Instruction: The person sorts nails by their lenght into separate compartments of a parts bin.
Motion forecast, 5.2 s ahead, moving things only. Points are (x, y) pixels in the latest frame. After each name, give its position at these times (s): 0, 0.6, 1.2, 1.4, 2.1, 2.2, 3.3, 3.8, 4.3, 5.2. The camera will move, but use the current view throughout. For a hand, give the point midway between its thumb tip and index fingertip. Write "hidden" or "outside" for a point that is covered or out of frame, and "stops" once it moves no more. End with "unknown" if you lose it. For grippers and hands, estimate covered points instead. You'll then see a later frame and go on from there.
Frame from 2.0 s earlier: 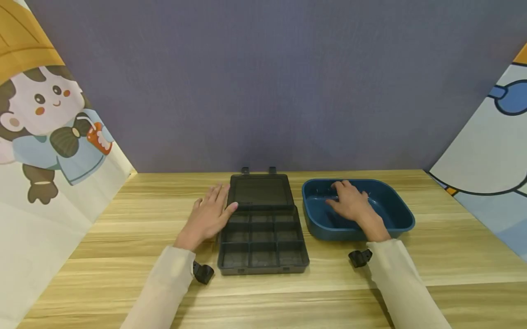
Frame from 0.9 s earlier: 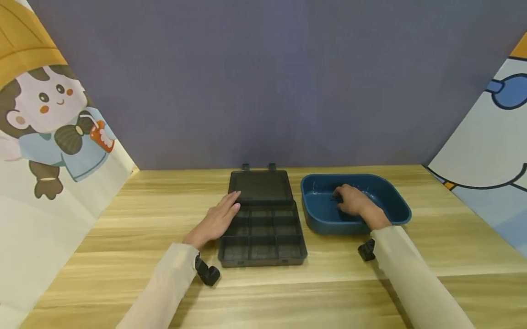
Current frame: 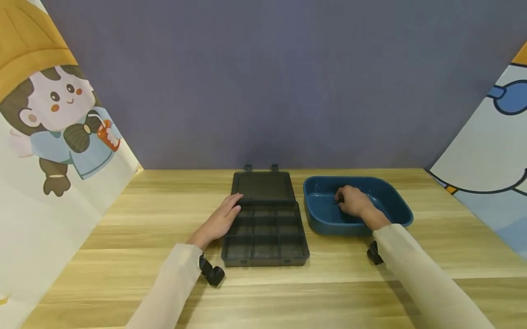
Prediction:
long silver nail: hidden (340, 202) (338, 203) (338, 203) (342, 199) (342, 196) (341, 204) (329, 207) (312, 210) (288, 216)
right hand: (341, 203) (348, 201) (346, 205) (349, 205) (347, 200) (347, 198) (347, 206) (333, 208) (316, 212) (290, 218)

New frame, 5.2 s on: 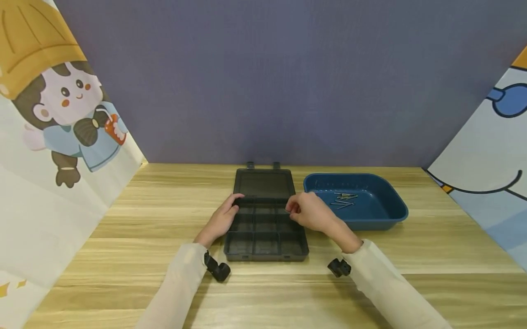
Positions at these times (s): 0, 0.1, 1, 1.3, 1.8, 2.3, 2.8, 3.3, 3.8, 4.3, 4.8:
long silver nail: (288, 213) (287, 214) (266, 217) (261, 218) (264, 231) stops
right hand: (291, 215) (289, 216) (269, 220) (264, 222) (264, 224) (269, 223) (290, 219) (314, 207) (335, 207) (348, 208) (347, 207)

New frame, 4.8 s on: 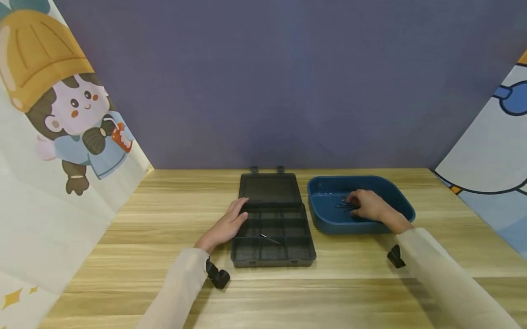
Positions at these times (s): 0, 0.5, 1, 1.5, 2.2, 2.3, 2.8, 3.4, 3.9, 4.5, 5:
right hand: (352, 209) (353, 210) (355, 211) (355, 211) (355, 213) (356, 214) (352, 213) (352, 211) (353, 209) (348, 207) (339, 213)

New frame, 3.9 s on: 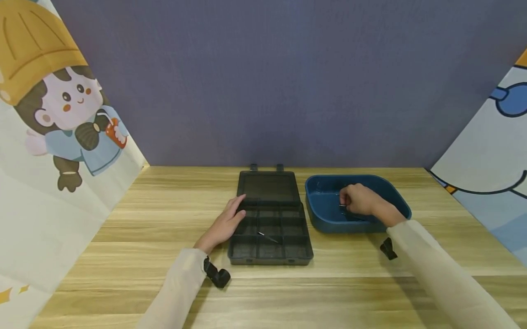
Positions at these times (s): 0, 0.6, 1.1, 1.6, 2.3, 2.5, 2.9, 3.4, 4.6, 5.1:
long silver nail: (343, 206) (340, 203) (333, 209) (322, 210) (297, 212) (290, 214) (282, 217) (271, 222) (269, 235) (270, 236)
right hand: (351, 208) (346, 207) (338, 212) (326, 213) (301, 216) (294, 217) (286, 220) (274, 225) (269, 231) (277, 225)

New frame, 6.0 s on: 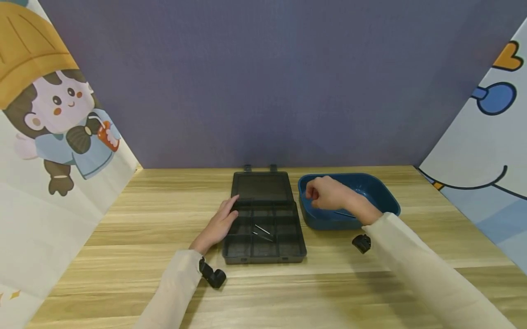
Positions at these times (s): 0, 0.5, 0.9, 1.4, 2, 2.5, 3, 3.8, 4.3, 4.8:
long silver nail: hidden hidden hidden hidden (339, 212) (339, 213) (339, 213) (338, 212) (340, 208) (337, 200)
right hand: (313, 203) (327, 203) (334, 208) (341, 215) (344, 215) (344, 214) (343, 216) (345, 212) (346, 207) (344, 204)

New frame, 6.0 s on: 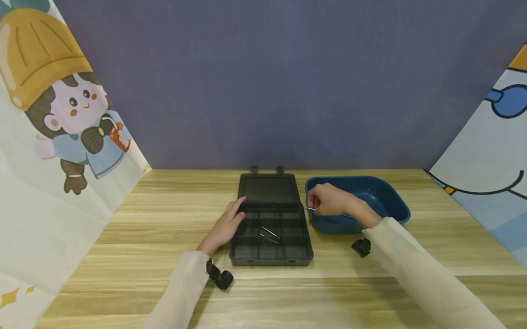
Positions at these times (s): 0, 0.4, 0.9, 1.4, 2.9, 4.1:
long silver nail: (312, 209) (299, 210) (292, 212) (282, 218) (269, 230) (271, 231)
right hand: (317, 210) (306, 212) (297, 214) (287, 220) (269, 226) (302, 212)

